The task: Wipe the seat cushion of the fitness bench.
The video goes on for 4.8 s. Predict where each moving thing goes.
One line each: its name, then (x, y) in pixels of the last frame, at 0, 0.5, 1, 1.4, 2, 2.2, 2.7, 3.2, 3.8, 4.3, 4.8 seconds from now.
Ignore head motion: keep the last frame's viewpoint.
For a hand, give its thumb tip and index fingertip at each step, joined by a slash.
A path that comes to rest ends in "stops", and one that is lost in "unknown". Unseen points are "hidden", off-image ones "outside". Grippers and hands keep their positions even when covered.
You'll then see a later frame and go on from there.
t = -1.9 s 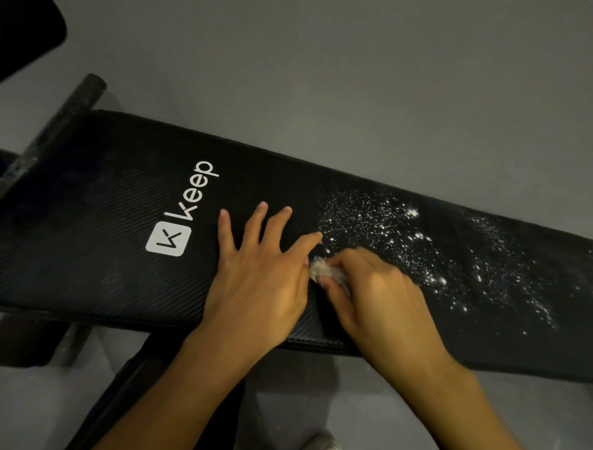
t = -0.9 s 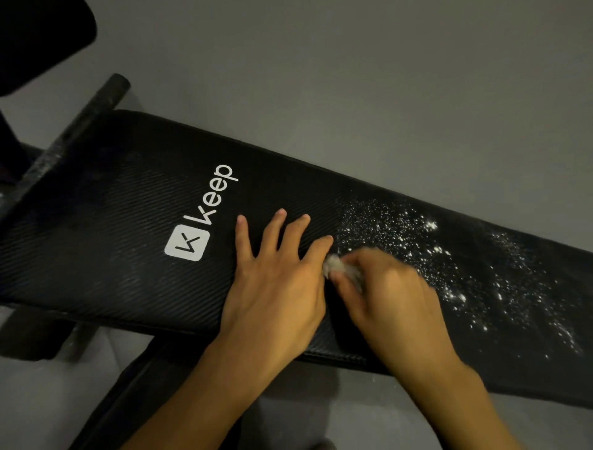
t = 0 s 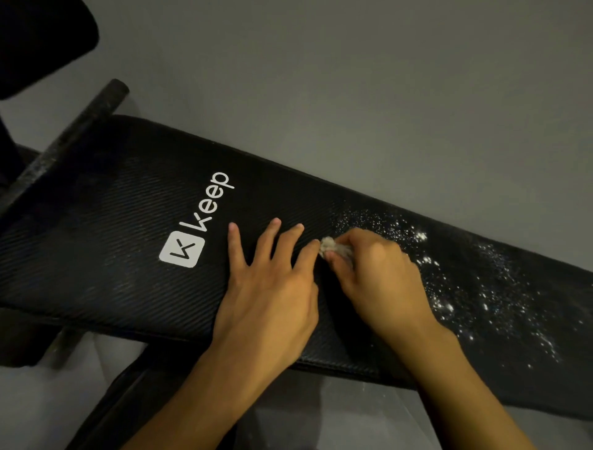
crumpled white wipe: (334, 249) (332, 248) (332, 248) (328, 233) (330, 275) (327, 344) (351, 325) (351, 313) (348, 277) (347, 256) (341, 249)
left hand: (307, 283)/(310, 248) (307, 284)/(308, 251) (309, 285)/(307, 254) (308, 285)/(305, 255) (306, 286)/(303, 251) (305, 281)/(305, 252) (315, 297)/(323, 275) (327, 288)/(334, 260) (321, 292)/(325, 259) (320, 294)/(322, 261) (321, 293)/(320, 262)
right hand: (325, 251)/(333, 243) (325, 251)/(333, 248) (322, 251)/(331, 248) (325, 234)/(330, 231) (322, 277)/(332, 279) (321, 366)/(332, 344) (348, 338)/(352, 330) (349, 322)/(350, 317) (347, 282)/(352, 279) (341, 257)/(349, 257) (337, 250)/(345, 252)

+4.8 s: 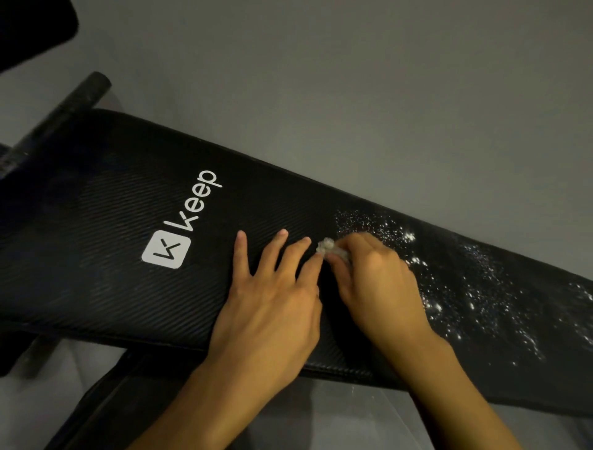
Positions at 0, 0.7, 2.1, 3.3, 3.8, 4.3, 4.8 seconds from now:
crumpled white wipe: (331, 249) (334, 219) (336, 340) (370, 347) (370, 346) (368, 307) (359, 267)
left hand: (311, 294)/(310, 263) (311, 289)/(305, 261) (305, 298)/(305, 266) (341, 285)/(348, 262) (342, 278)/(352, 259) (344, 282)/(352, 262) (338, 277)/(336, 250)
right hand: (328, 250)/(335, 252) (332, 220)/(339, 214) (333, 350)/(334, 342) (376, 344)/(385, 352) (376, 337)/(381, 349) (367, 311)/(375, 315) (356, 272)/(368, 272)

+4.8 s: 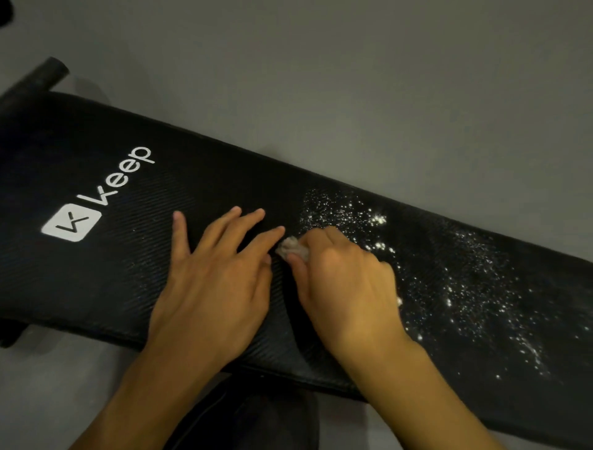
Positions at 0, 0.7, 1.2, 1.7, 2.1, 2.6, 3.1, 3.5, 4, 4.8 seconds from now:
crumpled white wipe: (293, 249) (292, 268) (294, 240) (301, 203) (303, 189) (292, 310) (316, 320) (319, 302) (323, 283) (324, 275)
left hand: (263, 259)/(275, 231) (265, 258)/(274, 229) (265, 259)/(275, 231) (264, 258)/(273, 231) (265, 259)/(273, 233) (259, 256)/(273, 231) (271, 266)/(277, 246) stops
right hand: (289, 254)/(304, 255) (284, 269)/(295, 265) (288, 234)/(296, 228) (294, 203)/(303, 193) (301, 187)/(309, 181) (286, 311)/(297, 313) (312, 322)/(323, 325) (309, 307)/(320, 305) (313, 290)/(324, 284) (316, 280)/(325, 269)

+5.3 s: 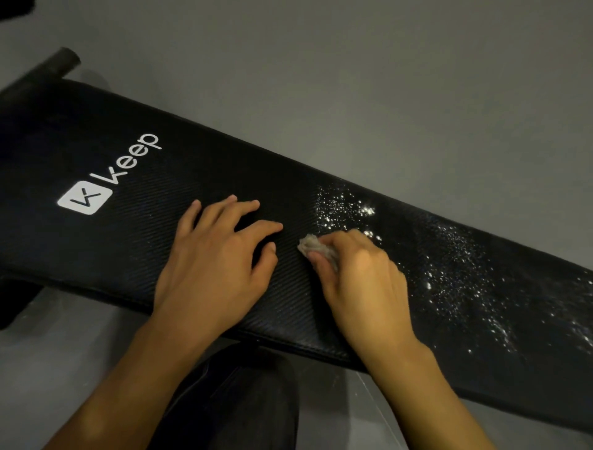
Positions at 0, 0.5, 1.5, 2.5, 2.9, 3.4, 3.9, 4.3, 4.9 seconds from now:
crumpled white wipe: (316, 248) (312, 232) (316, 208) (311, 298) (329, 317) (327, 266) (326, 281) (326, 289) (332, 260)
left hand: (271, 244)/(277, 226) (270, 245)/(276, 228) (269, 244)/(274, 231) (267, 242)/(274, 229) (272, 252)/(275, 239) (293, 255)/(300, 238) (300, 261)/(307, 239) stops
right hand: (306, 250)/(314, 243) (306, 231)/(316, 231) (311, 209)/(317, 200) (303, 302)/(316, 302) (326, 319)/(334, 317) (318, 269)/(327, 270) (316, 287)/(327, 285) (316, 296)/(326, 292) (325, 264)/(333, 262)

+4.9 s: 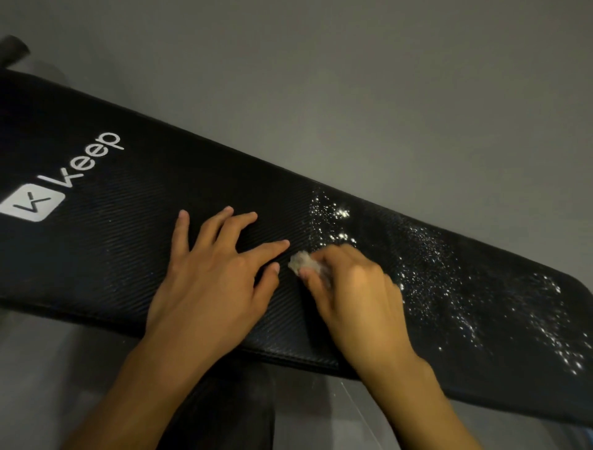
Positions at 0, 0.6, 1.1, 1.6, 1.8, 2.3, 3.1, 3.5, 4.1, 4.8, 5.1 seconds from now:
crumpled white wipe: (307, 264) (300, 259) (289, 263) (299, 240) (291, 227) (289, 237) (297, 177) (285, 324) (315, 335) (318, 247) (313, 254)
left hand: (275, 267)/(281, 243) (273, 268)/(280, 245) (271, 268)/(277, 246) (270, 267)/(276, 247) (269, 268)/(275, 248) (268, 268)/(275, 249) (267, 265)/(275, 248) (260, 261)/(273, 246) (283, 277)/(292, 254) (294, 269)/(303, 245) (293, 267)/(301, 244)
right hand: (299, 269)/(308, 266) (296, 263)/(306, 266) (282, 266)/(291, 272) (294, 239)/(301, 239) (286, 231)/(289, 223) (287, 251)/(283, 243) (307, 177)/(303, 172) (287, 335)/(276, 324) (312, 354)/(302, 340) (319, 257)/(315, 250) (318, 253)/(317, 252)

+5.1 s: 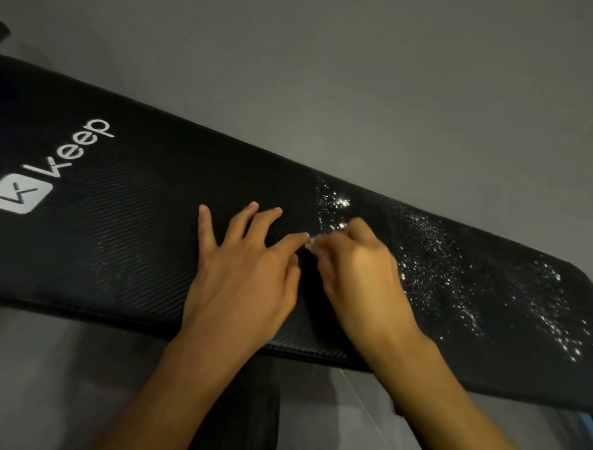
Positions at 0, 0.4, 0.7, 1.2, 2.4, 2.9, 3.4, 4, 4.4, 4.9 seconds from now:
crumpled white wipe: (313, 244) (312, 229) (312, 251) (312, 224) (305, 198) (303, 230) (316, 337) (341, 290) (342, 269) (340, 257)
left hand: (292, 258)/(301, 235) (292, 258)/(292, 234) (287, 256)/(290, 233) (288, 258)/(288, 235) (286, 255)/(287, 234) (277, 257)/(285, 233) (290, 257)/(293, 238) (321, 283)/(326, 254) (321, 282)/(324, 254) (320, 281)/(321, 253)
right hand: (318, 244)/(316, 243) (314, 225)/(311, 219) (314, 251)/(308, 241) (316, 225)/(314, 220) (314, 201)/(307, 191) (310, 233)/(303, 226) (325, 340)/(316, 332) (349, 299)/(343, 288) (348, 272)/(343, 263) (343, 268)/(336, 258)

